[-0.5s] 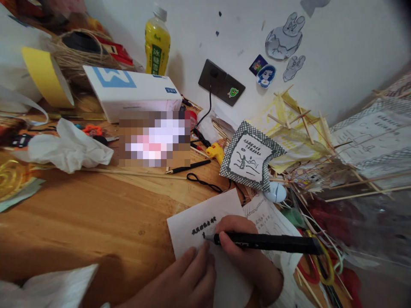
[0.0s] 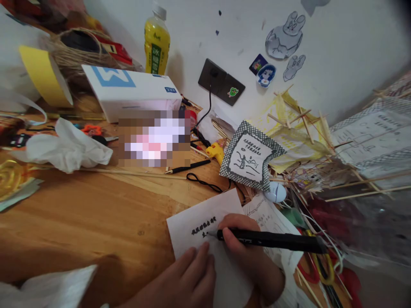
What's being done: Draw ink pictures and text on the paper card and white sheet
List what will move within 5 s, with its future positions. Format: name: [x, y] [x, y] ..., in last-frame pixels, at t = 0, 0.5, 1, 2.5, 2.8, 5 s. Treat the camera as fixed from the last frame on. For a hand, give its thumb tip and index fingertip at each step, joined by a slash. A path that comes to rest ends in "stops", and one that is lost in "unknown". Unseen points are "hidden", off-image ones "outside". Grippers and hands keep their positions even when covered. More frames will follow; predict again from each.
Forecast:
left hand: [212, 290]/[215, 273] [213, 285]/[214, 272] [212, 298]/[214, 275] [213, 287]/[213, 275] [214, 288]/[213, 277] [211, 290]/[208, 278]

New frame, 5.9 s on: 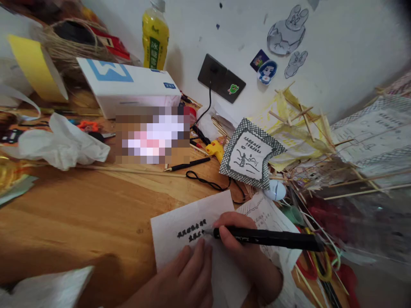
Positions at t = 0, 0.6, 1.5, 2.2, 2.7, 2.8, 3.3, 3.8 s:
black marker pen: [266, 238] [266, 235] [267, 234] [267, 233] stops
right hand: [221, 225]/[216, 238] [222, 224]/[218, 237] [225, 223]/[219, 235] [225, 223]/[219, 234] [225, 224]/[220, 235] [227, 221]/[222, 232] stops

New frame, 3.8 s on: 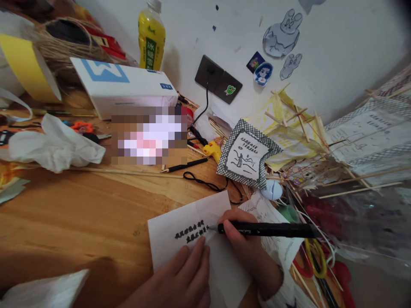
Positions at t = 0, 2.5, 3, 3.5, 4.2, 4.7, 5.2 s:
black marker pen: [264, 229] [265, 223] [270, 219] [266, 221] [263, 226] [319, 255] [257, 233]
white paper sheet with black ink writing: [197, 252] [197, 252] [197, 252] [228, 251] [249, 251] [279, 291] [233, 237]
right hand: [225, 221]/[220, 230] [227, 217]/[225, 227] [236, 207]/[232, 217] [257, 199]/[258, 191] [269, 205]/[266, 191] [275, 212]/[272, 199] [222, 219]/[217, 223]

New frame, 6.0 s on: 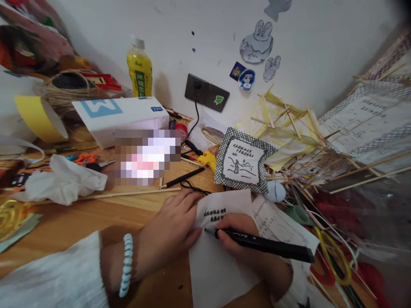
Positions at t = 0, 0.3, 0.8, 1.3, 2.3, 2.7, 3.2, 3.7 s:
black marker pen: [259, 244] [261, 243] [262, 240] [264, 238] [260, 242] [283, 239] [259, 231] [259, 233]
left hand: [195, 225]/[205, 205] [194, 225]/[205, 207] [196, 225]/[205, 207] [195, 226]/[204, 208] [194, 225]/[203, 208] [190, 218]/[205, 204] [196, 227]/[204, 202] [197, 228]/[203, 204]
right hand: [219, 230]/[213, 238] [218, 231]/[216, 242] [221, 231]/[219, 241] [224, 228]/[221, 237] [222, 228]/[217, 233] [240, 205]/[242, 200] [216, 223]/[220, 227] [214, 225]/[217, 228]

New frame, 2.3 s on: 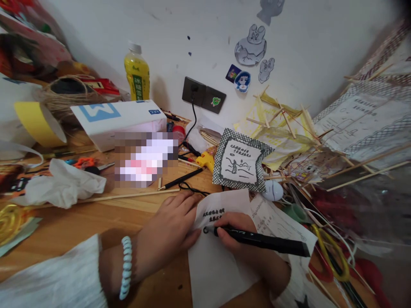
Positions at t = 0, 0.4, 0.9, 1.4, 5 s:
black marker pen: [258, 240] [280, 236] [257, 230] [257, 231] [270, 222]
white paper sheet with black ink writing: [225, 247] [225, 247] [219, 244] [218, 244] [216, 239]
left hand: [194, 226]/[202, 208] [189, 218]/[203, 204] [195, 227]/[202, 202] [196, 228]/[202, 204] unknown
right hand: [220, 228]/[216, 232] [238, 205]/[240, 200] [215, 222]/[218, 227] [213, 224]/[216, 228] [238, 200]/[237, 204]

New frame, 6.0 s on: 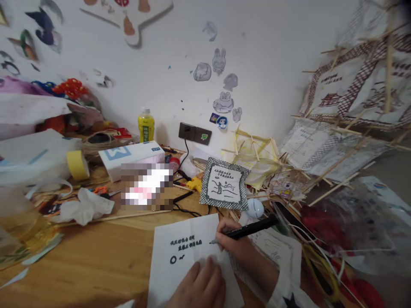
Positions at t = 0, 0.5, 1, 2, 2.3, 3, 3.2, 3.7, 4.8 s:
black marker pen: [247, 230] [243, 239] [245, 239] [243, 243] [243, 244] [248, 237] [245, 238] [245, 237] [253, 249]
white paper sheet with black ink writing: [195, 262] [191, 266] [191, 266] [191, 266] [191, 266] [191, 266] [191, 266] [191, 266] [199, 251]
right hand: [218, 234]/[221, 238] [211, 240]/[211, 246] [213, 241]/[214, 247] [209, 249]/[211, 253] [210, 250]/[211, 255] [216, 244]/[220, 251] [216, 246]/[220, 253] [218, 246]/[221, 252] [223, 220]/[224, 216]

